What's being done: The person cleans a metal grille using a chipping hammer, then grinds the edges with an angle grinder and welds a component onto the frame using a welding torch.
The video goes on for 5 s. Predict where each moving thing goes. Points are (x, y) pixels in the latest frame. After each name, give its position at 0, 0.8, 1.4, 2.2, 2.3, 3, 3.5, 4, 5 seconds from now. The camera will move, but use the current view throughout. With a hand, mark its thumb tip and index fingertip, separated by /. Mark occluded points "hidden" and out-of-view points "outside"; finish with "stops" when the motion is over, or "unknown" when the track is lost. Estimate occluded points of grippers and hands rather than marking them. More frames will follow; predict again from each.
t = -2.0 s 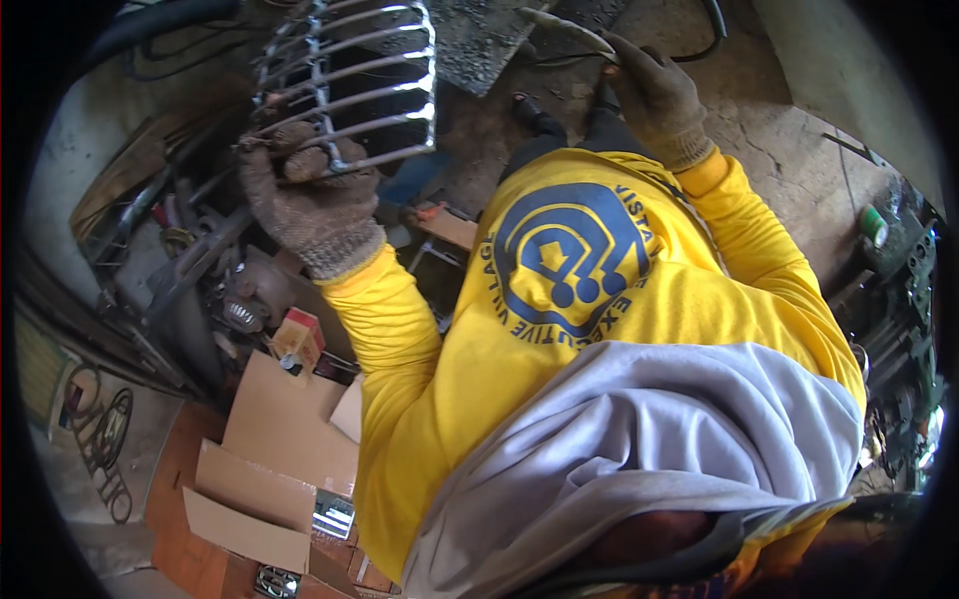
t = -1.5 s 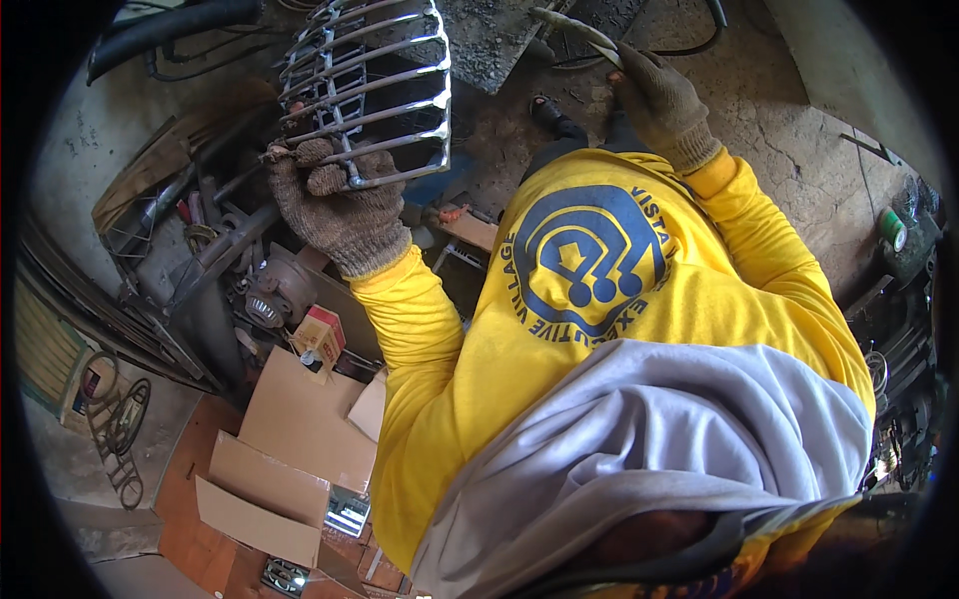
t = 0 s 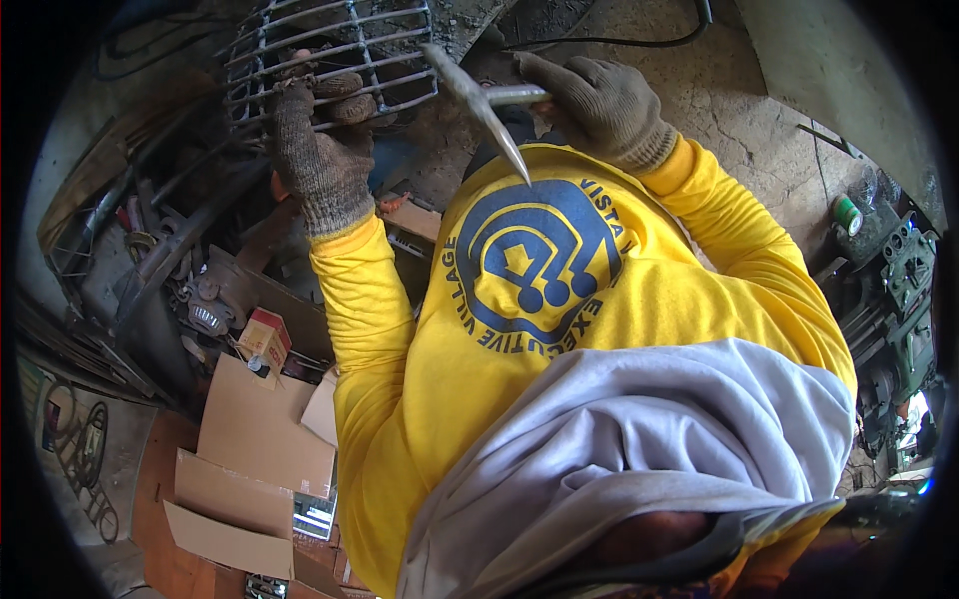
domed metal wire grille: (327, 60) (332, 46) (330, 40) (327, 37) (326, 37) (330, 47) (313, 54) stops
steel chipping hammer: (502, 96) (482, 71) (473, 54) (471, 72) (474, 82) (518, 19) (472, 102) (467, 84) (469, 52)
left hand: (292, 93)/(302, 55) (291, 84)/(304, 49) (289, 79)/(299, 47) (290, 74)/(301, 42) (291, 72)/(303, 40) (290, 101)/(297, 68) (279, 90)/(293, 71) stops
right hand: (533, 105)/(518, 58) (531, 84)/(511, 44) (535, 86)/(506, 43) (528, 79)/(497, 38) (531, 75)/(501, 35) (539, 67)/(538, 26) (527, 98)/(495, 56) (523, 94)/(494, 45) (527, 87)/(497, 34)

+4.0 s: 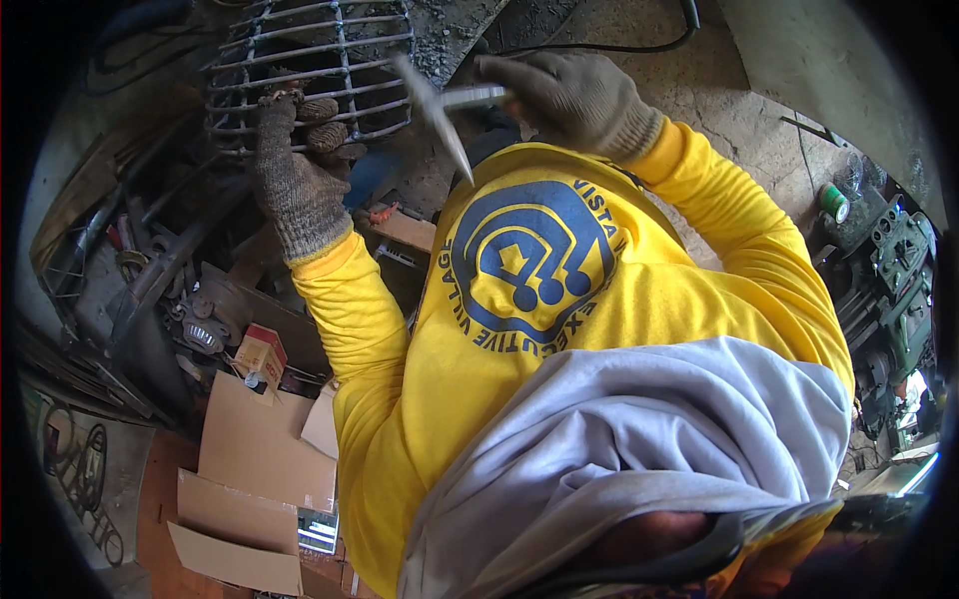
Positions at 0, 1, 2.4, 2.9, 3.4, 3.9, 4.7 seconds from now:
steel chipping hammer: (458, 99) (459, 67) (469, 77) (466, 115) (466, 68) (465, 61) (496, 15)
right hand: (513, 107)/(484, 59) (516, 100)/(487, 48) (516, 101)/(494, 63) (512, 117)/(486, 78) (520, 95)/(493, 49) (515, 89)/(496, 43) (527, 66)/(521, 28)

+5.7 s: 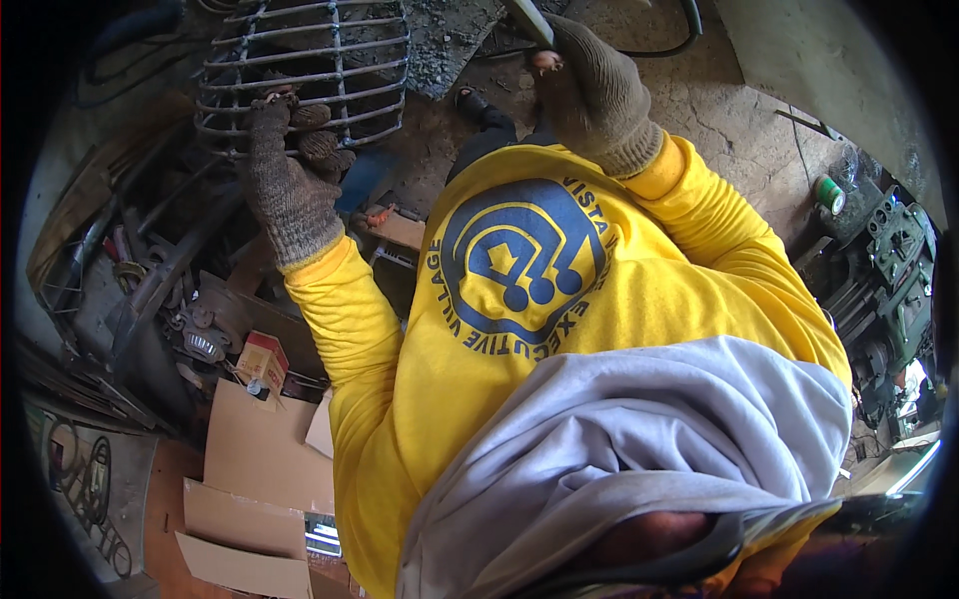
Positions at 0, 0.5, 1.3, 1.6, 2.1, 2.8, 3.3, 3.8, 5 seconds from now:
steel chipping hammer: (523, 13) (489, 19) (475, 38) (523, 12) (494, 47) (460, 98) (474, 31) (490, 0) (473, 14)
left hand: (274, 104)/(283, 92) (275, 101)/(283, 90) (275, 100)/(283, 87) (269, 109)/(283, 98) (268, 92)/(280, 85) (272, 80)/(282, 77) stops
right hand: (518, 62)/(516, 36) (507, 68)/(508, 42) (502, 74)/(508, 44) (528, 52)/(526, 32) (527, 79)/(518, 36) (516, 85)/(483, 45) (522, 54)/(507, 18) (519, 39)/(523, 21) (509, 54)/(511, 28)

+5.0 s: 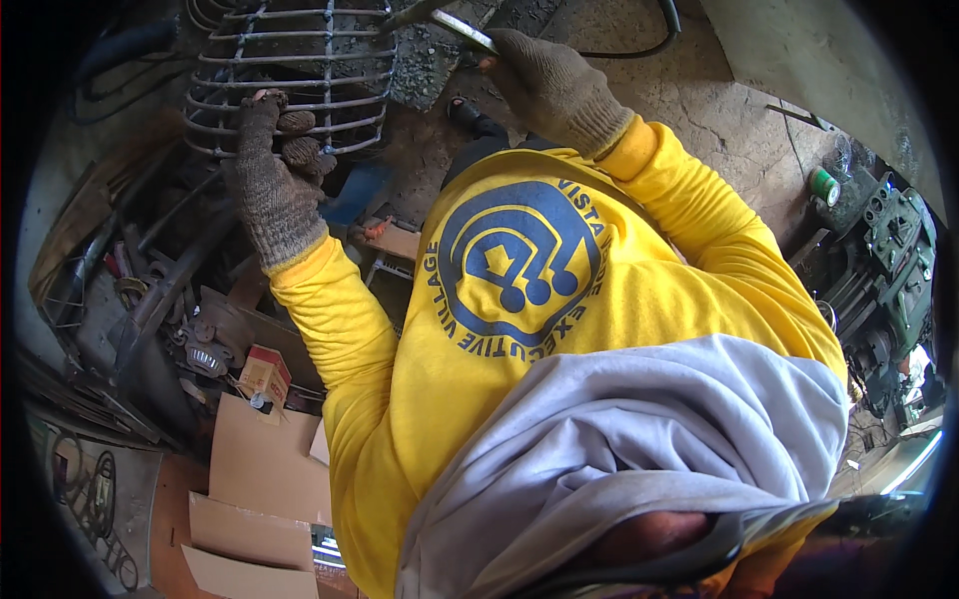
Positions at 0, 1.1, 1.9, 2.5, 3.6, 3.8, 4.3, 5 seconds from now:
domed metal wire grille: (291, 75) (292, 74) (289, 81) (290, 82) (290, 95) (280, 106) (276, 114) (252, 145)
steel chipping hammer: (456, 27) (488, 30) (512, 17) (464, 21) (529, 4) (543, 5) outside outside
left hand: (265, 93)/(273, 93) (262, 105)/(272, 103) (246, 133)/(236, 116) (253, 113)/(222, 107) (229, 162)/(235, 137) (211, 207)/(219, 164) (209, 257)/(212, 180) (193, 261)/(201, 197)
right hand: (492, 65)/(494, 39) (514, 61)/(504, 20) (523, 65)/(527, 38) (495, 74)/(489, 31) (533, 37)/(529, 14) (542, 43)/(542, 25) (538, 39)/(542, 20) (496, 41)/(500, 22)

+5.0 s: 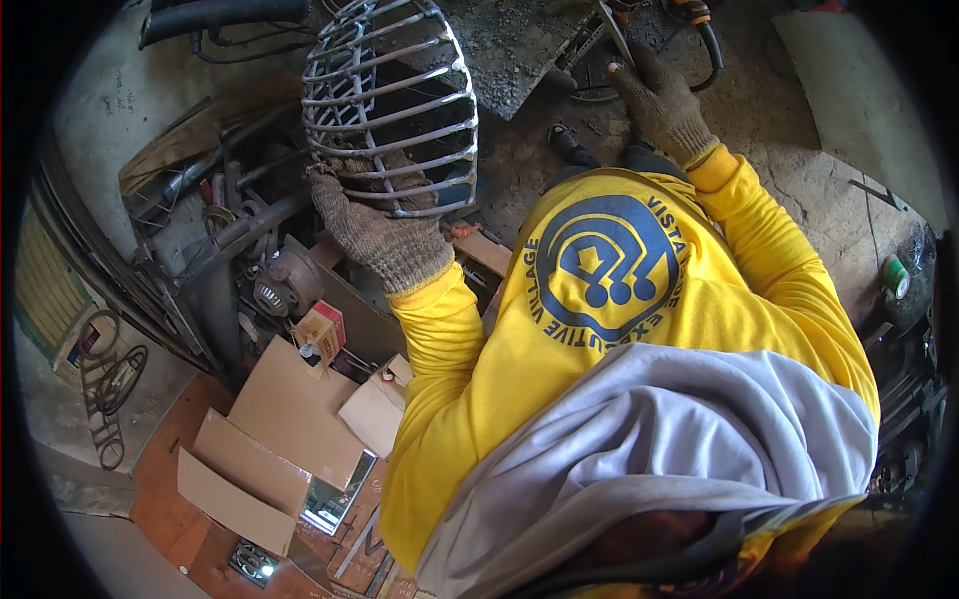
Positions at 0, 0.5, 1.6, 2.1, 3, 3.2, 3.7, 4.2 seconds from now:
domed metal wire grille: (390, 105) (400, 105) (421, 112) (427, 111) (435, 107) (436, 106) (427, 114) (416, 118)
steel chipping hammer: (613, 27) (624, 32) (643, 48) stops
left hand: (311, 184)/(332, 134) (316, 171)/(340, 136) (333, 162)/(357, 135) (339, 158)/(360, 138) (341, 152)/(364, 133) (344, 151)/(367, 133) (340, 171)/(359, 127) (331, 192)/(345, 139)
right hand: (610, 69)/(615, 54) (615, 70)/(626, 54) (629, 74)/(633, 59) stops

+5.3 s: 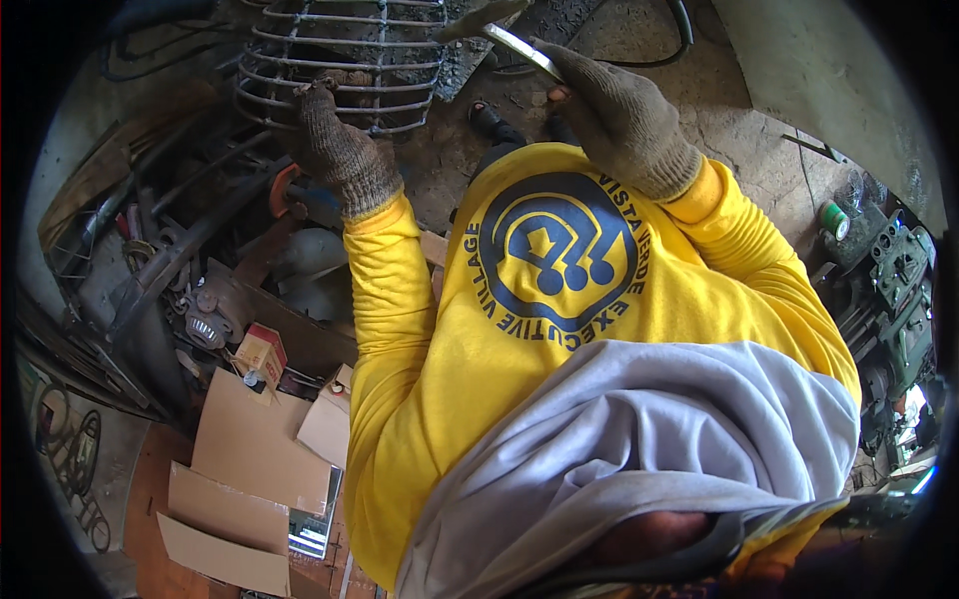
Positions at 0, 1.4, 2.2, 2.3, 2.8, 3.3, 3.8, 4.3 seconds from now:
domed metal wire grille: (342, 60) (347, 71) (345, 67) (342, 68) (340, 76) (347, 64) (344, 60) (318, 81)
steel chipping hammer: (512, 42) (540, 67) (543, 64) (539, 80) (511, 72) (496, 114) (576, 51) outside
left hand: (324, 94)/(298, 76) (345, 89)/(298, 73) (332, 82)/(308, 71) (335, 82)/(305, 72) (339, 85)/(295, 71) (322, 82)/(292, 72) (267, 94)/(284, 65) (236, 154)/(253, 109)
right hand: (553, 101)/(543, 52) (557, 109)/(544, 57) (552, 111)/(543, 58) (548, 116)/(534, 62) (547, 103)/(524, 59) (545, 119)/(519, 83) (593, 88)/(591, 45) (629, 22)/outside

